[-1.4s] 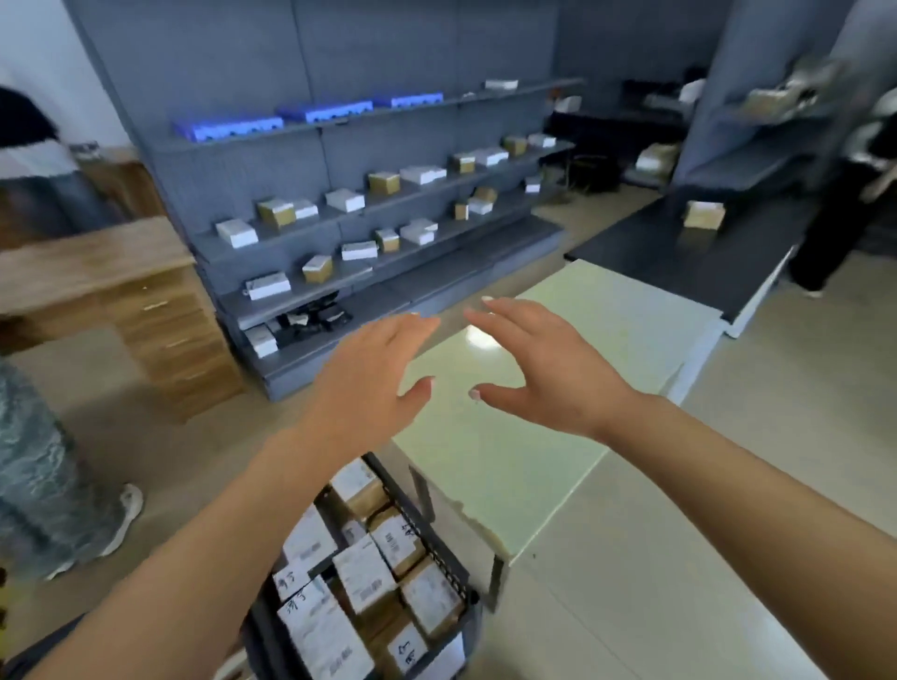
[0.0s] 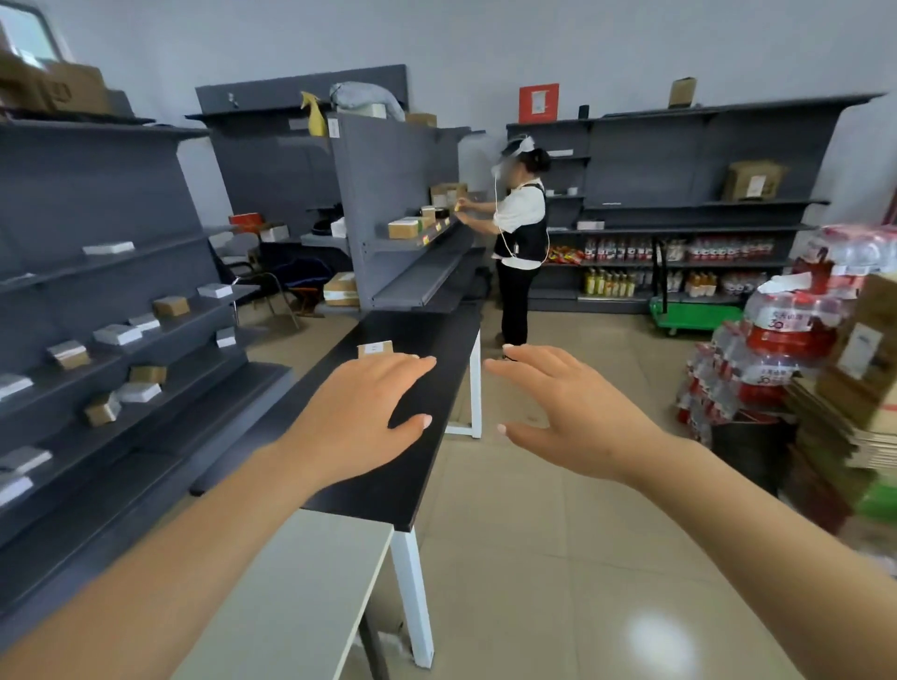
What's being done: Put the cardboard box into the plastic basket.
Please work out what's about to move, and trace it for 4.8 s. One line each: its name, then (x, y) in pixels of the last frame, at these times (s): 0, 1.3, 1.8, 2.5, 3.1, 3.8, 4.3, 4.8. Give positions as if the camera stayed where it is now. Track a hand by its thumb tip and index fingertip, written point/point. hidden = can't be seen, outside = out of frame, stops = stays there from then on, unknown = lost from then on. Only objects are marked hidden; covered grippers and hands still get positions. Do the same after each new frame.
small cardboard box with white labels: (376, 351) (376, 351) (376, 351) (374, 353) (395, 349) (404, 340) (414, 335) (394, 315)
left hand: (428, 414)/(431, 354) (448, 295)/(440, 282) (400, 311)/(388, 303) (383, 337)/(366, 337) (396, 349)/(376, 349) (416, 340)/(399, 333) (425, 338)/(411, 326) (409, 317)/(391, 307)
right hand: (496, 424)/(483, 359) (471, 290)/(459, 275) (422, 306)/(407, 298) (391, 349)/(370, 342) (407, 337)/(391, 337) (416, 331)/(409, 331) (426, 330)/(413, 324) (411, 316)/(393, 302)

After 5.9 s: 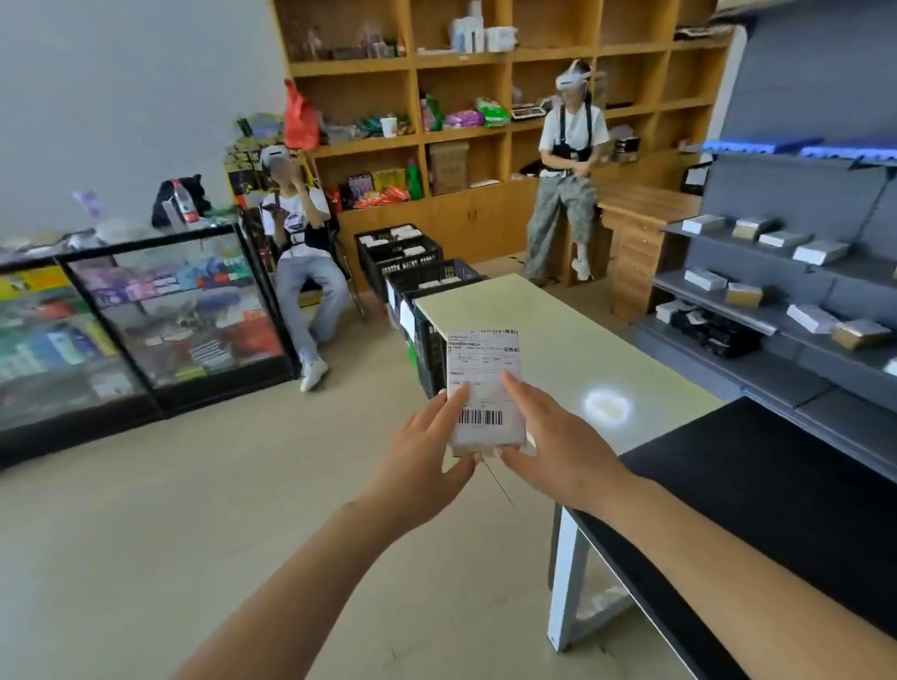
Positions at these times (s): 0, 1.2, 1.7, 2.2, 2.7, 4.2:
small cardboard box with white labels: (484, 390) (345, 253) (347, 236) (352, 216) (350, 212) (415, 242)
left hand: (473, 451)/(461, 380) (341, 276)/(333, 251) (343, 254)/(339, 234) (347, 229)/(346, 216) (344, 221)/(347, 214) (405, 243)/(415, 241)
right hand: (493, 436)/(503, 357) (356, 276)/(353, 240) (355, 253)/(355, 227) (358, 228)/(357, 209) (352, 221)/(356, 207) (405, 247)/(421, 241)

